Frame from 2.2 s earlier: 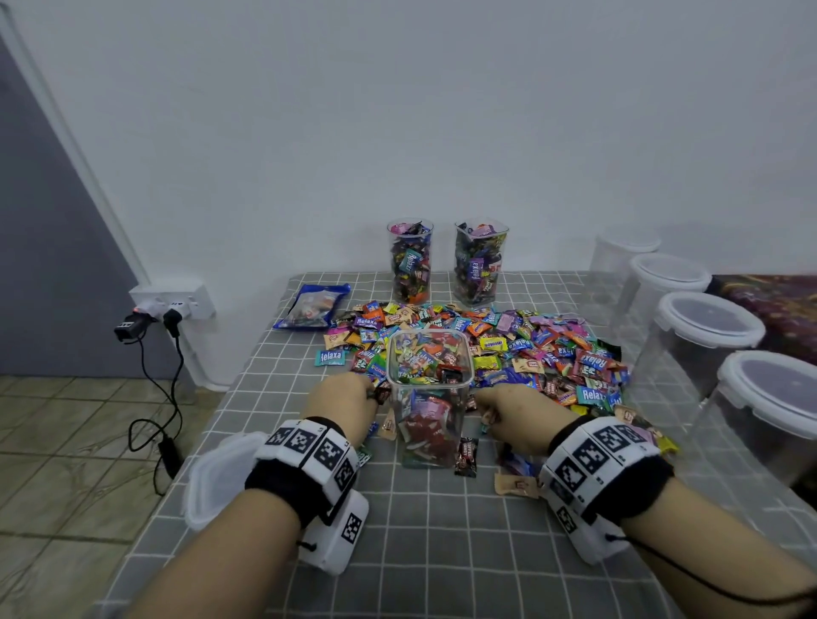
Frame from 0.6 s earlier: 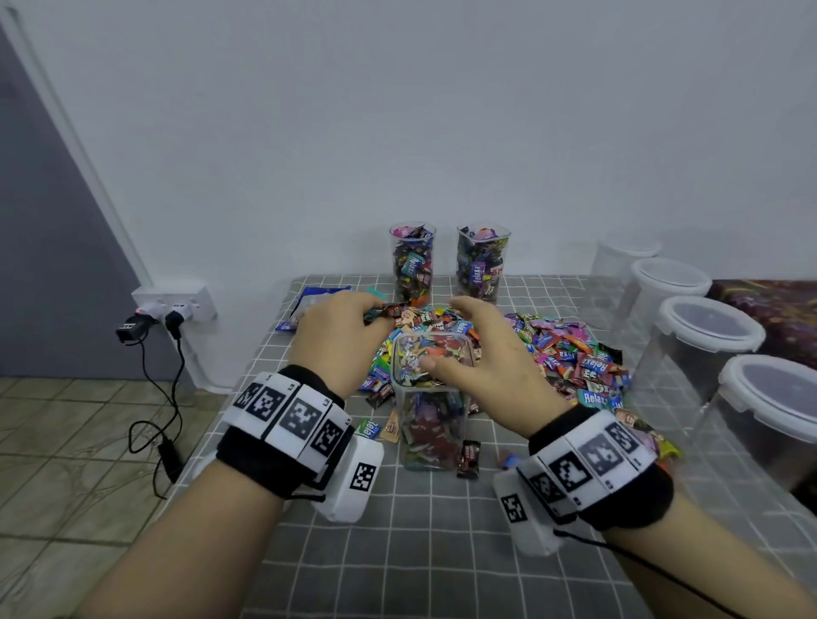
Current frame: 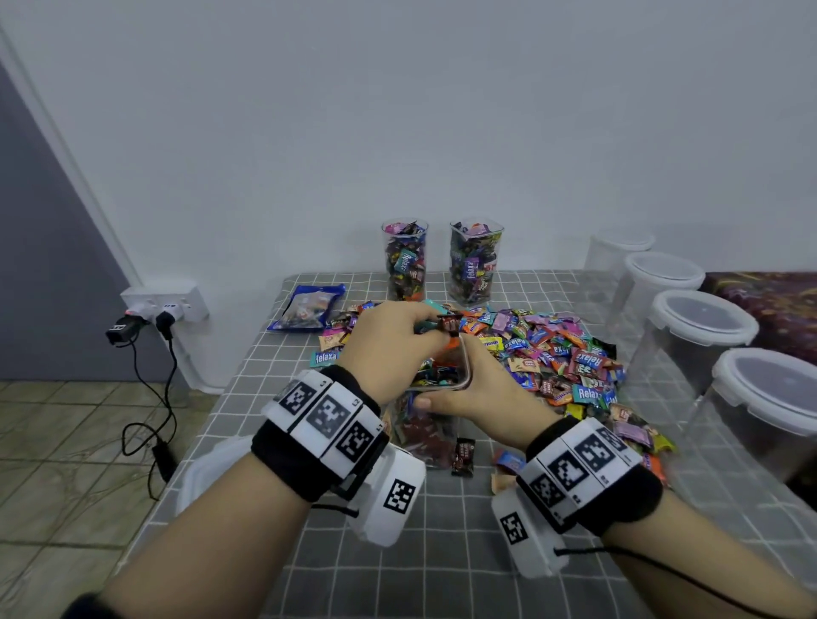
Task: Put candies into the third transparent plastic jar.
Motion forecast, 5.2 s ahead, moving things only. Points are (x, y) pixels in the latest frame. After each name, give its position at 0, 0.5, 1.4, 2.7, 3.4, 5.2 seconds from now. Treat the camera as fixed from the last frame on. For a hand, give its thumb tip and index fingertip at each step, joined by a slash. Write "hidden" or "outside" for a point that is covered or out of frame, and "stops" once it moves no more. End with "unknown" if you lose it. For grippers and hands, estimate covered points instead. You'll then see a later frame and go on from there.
handful of wrapped candies: (438, 325) (433, 371) hidden hidden hidden hidden
left hand: (454, 333)/(461, 325) (432, 329)/(460, 326) (381, 417)/(374, 400) (383, 420)/(386, 417) (389, 422)/(393, 420) (385, 386)/(383, 374)
right hand: (410, 400)/(429, 343) (412, 400)/(431, 342) (552, 425)/(584, 405) (504, 424)/(499, 418) (550, 426)/(577, 424) (499, 379)/(501, 358)

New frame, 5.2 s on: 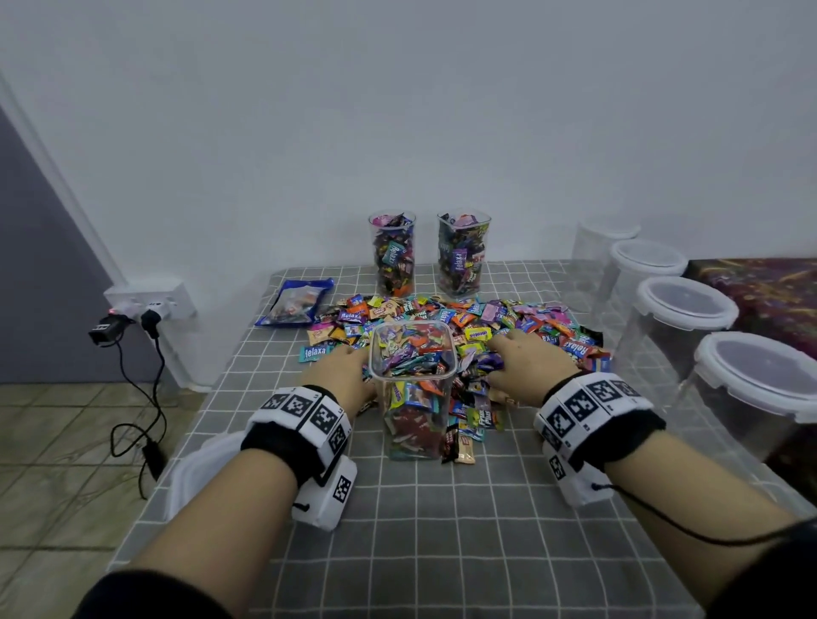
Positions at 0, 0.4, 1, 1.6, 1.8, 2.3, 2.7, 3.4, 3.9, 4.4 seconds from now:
handful of wrapped candies: hidden hidden hidden hidden (482, 355) (447, 287) (395, 335) hidden hidden hidden
handful of wrapped candies: hidden hidden hidden hidden hidden (351, 316) (353, 318) (360, 300) (432, 335) (424, 360)
left hand: (375, 378)/(372, 367) (368, 394)/(359, 356) (365, 371)/(361, 372) (367, 361)/(361, 374) (373, 349)/(362, 368) (356, 312)/(348, 331) (356, 312)/(348, 330) (360, 296)/(346, 324) (433, 327)/(428, 319) (423, 311)/(431, 308)
right hand: (488, 368)/(489, 348) (453, 411)/(461, 346) (472, 387)/(457, 372) (475, 364)/(466, 362) (476, 354)/(470, 347) (435, 297)/(427, 287) (399, 352)/(381, 335) (405, 391)/(441, 302) (414, 394)/(434, 334) (408, 397)/(424, 330)

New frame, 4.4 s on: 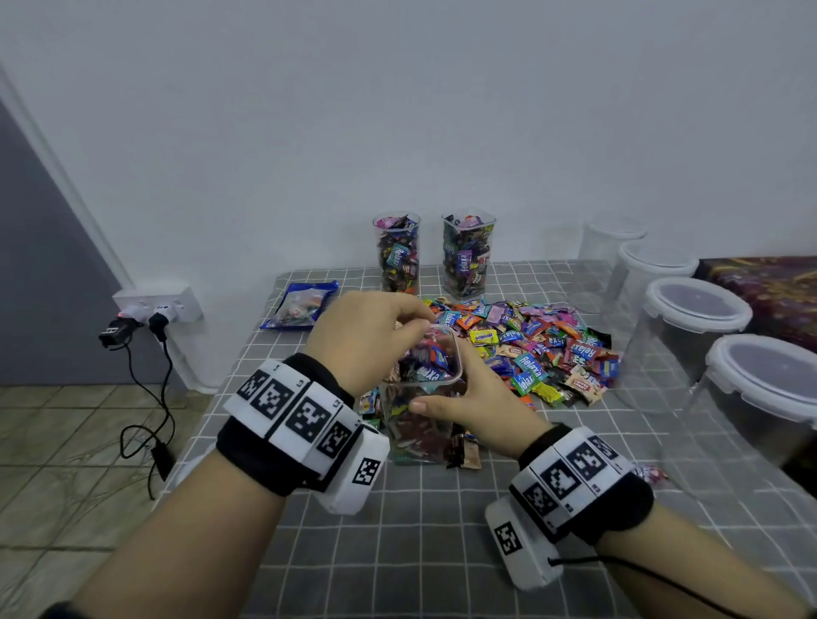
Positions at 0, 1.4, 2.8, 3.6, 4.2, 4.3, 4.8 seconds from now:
handful of wrapped candies: hidden hidden hidden (343, 320) (357, 304) (367, 299) (422, 320)
handful of wrapped candies: hidden hidden hidden (429, 317) (413, 360) (413, 360) hidden
left hand: (427, 315)/(435, 311) (372, 424)/(372, 413) (360, 374)/(367, 383) (350, 316)/(362, 307) (351, 299)/(362, 289) (363, 293)/(373, 283) (421, 321)/(447, 304)
right hand: (411, 401)/(428, 333) (454, 462)/(455, 377) (489, 385)/(479, 380) (426, 324)/(405, 305) (416, 395)/(436, 313) (408, 402)/(424, 328) (411, 401)/(422, 332)

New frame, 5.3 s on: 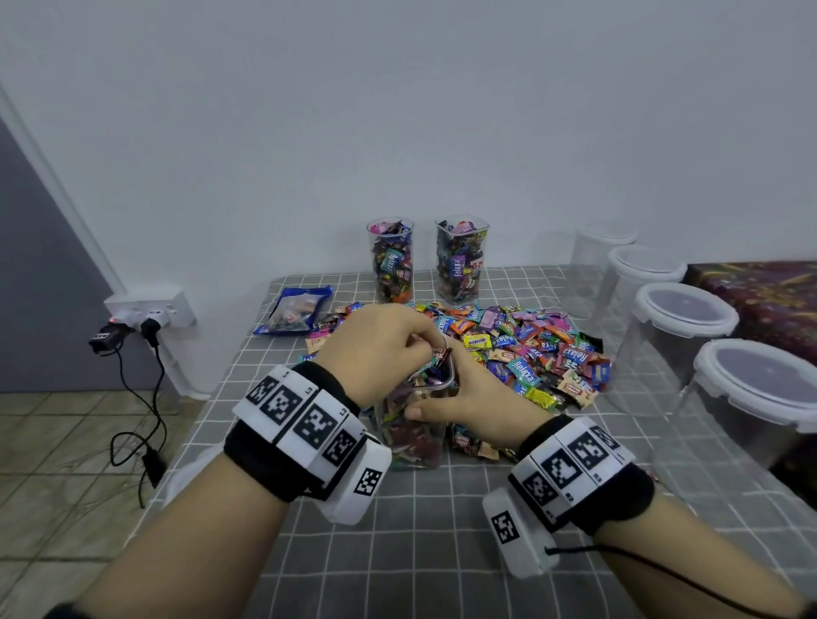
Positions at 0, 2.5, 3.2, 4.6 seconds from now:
handful of wrapped candies: hidden hidden (353, 341) (364, 282)
handful of wrapped candies: hidden (477, 379) (490, 347) (409, 355)
left hand: (424, 340)/(444, 343) (364, 375)/(359, 370) (361, 344)/(356, 350) (370, 289)/(376, 285)
right hand: (405, 409)/(416, 338) (484, 378)/(467, 378) (493, 346)/(477, 343) (403, 399)/(423, 325)

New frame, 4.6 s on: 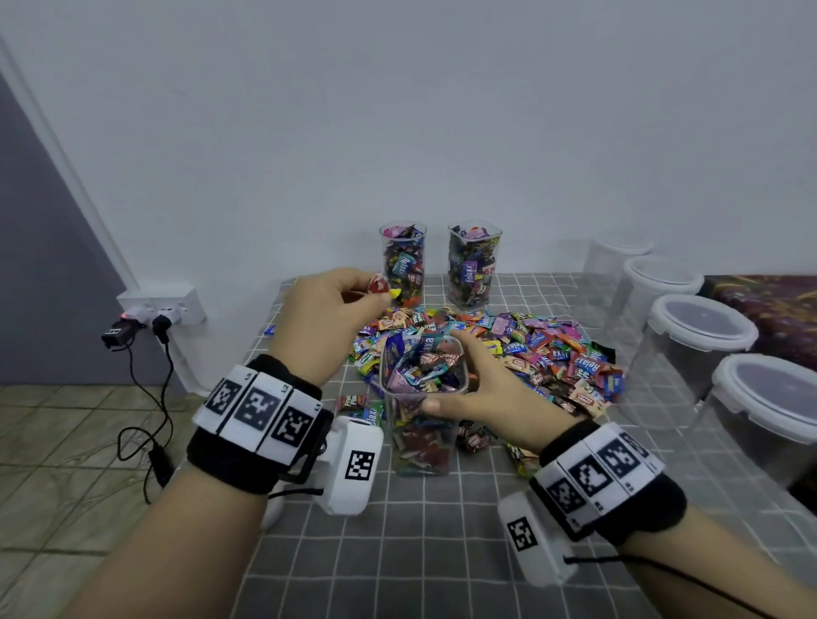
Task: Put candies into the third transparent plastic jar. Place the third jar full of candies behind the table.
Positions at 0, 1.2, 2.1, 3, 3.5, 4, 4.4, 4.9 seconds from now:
square clear plastic jar: (424, 407) (425, 410) (425, 406) (452, 309) (547, 251) (543, 257) stops
handful of wrapped candies: (382, 287) (442, 366) hidden hidden hidden hidden hidden hidden
left hand: (387, 294)/(394, 290) (439, 343)/(446, 336) (440, 370)/(399, 310) (458, 310)/(432, 254) (560, 241)/(517, 216) (553, 248)/(505, 227) (584, 231)/(568, 205) (623, 261)/(619, 228)
right hand: (417, 405)/(437, 331) (423, 408)/(430, 346) (449, 452)/(465, 373) (476, 436)/(496, 385) stops

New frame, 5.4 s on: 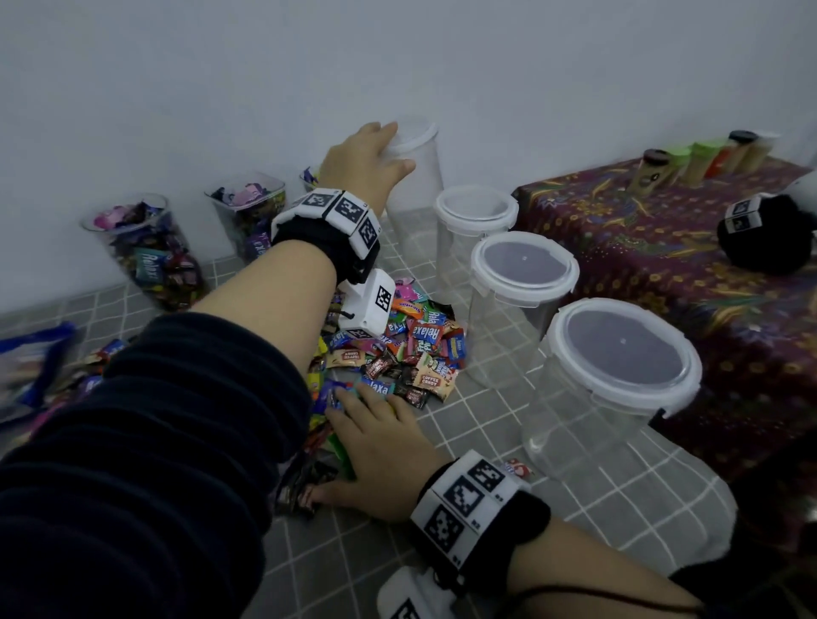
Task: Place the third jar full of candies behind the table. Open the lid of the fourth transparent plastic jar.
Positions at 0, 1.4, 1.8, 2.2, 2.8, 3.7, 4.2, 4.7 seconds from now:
round clear jar with white lid: (411, 182) (119, 583) (156, 534) (144, 532) (145, 523) (182, 514) (185, 518) (169, 539)
left hand: (409, 157)/(388, 120) outside (208, 584)/(115, 449) (164, 562)/(126, 445) (183, 523)/(116, 445) (214, 557)/(157, 462) (208, 569)/(153, 469) (141, 615)/(51, 356)
right hand: (309, 487)/(324, 398) (266, 461)/(284, 380) (116, 456)/(125, 395) (107, 577)/(90, 485) (105, 567)/(90, 478) (147, 401)/(150, 410) (140, 399)/(161, 403) (163, 603)/(158, 445)

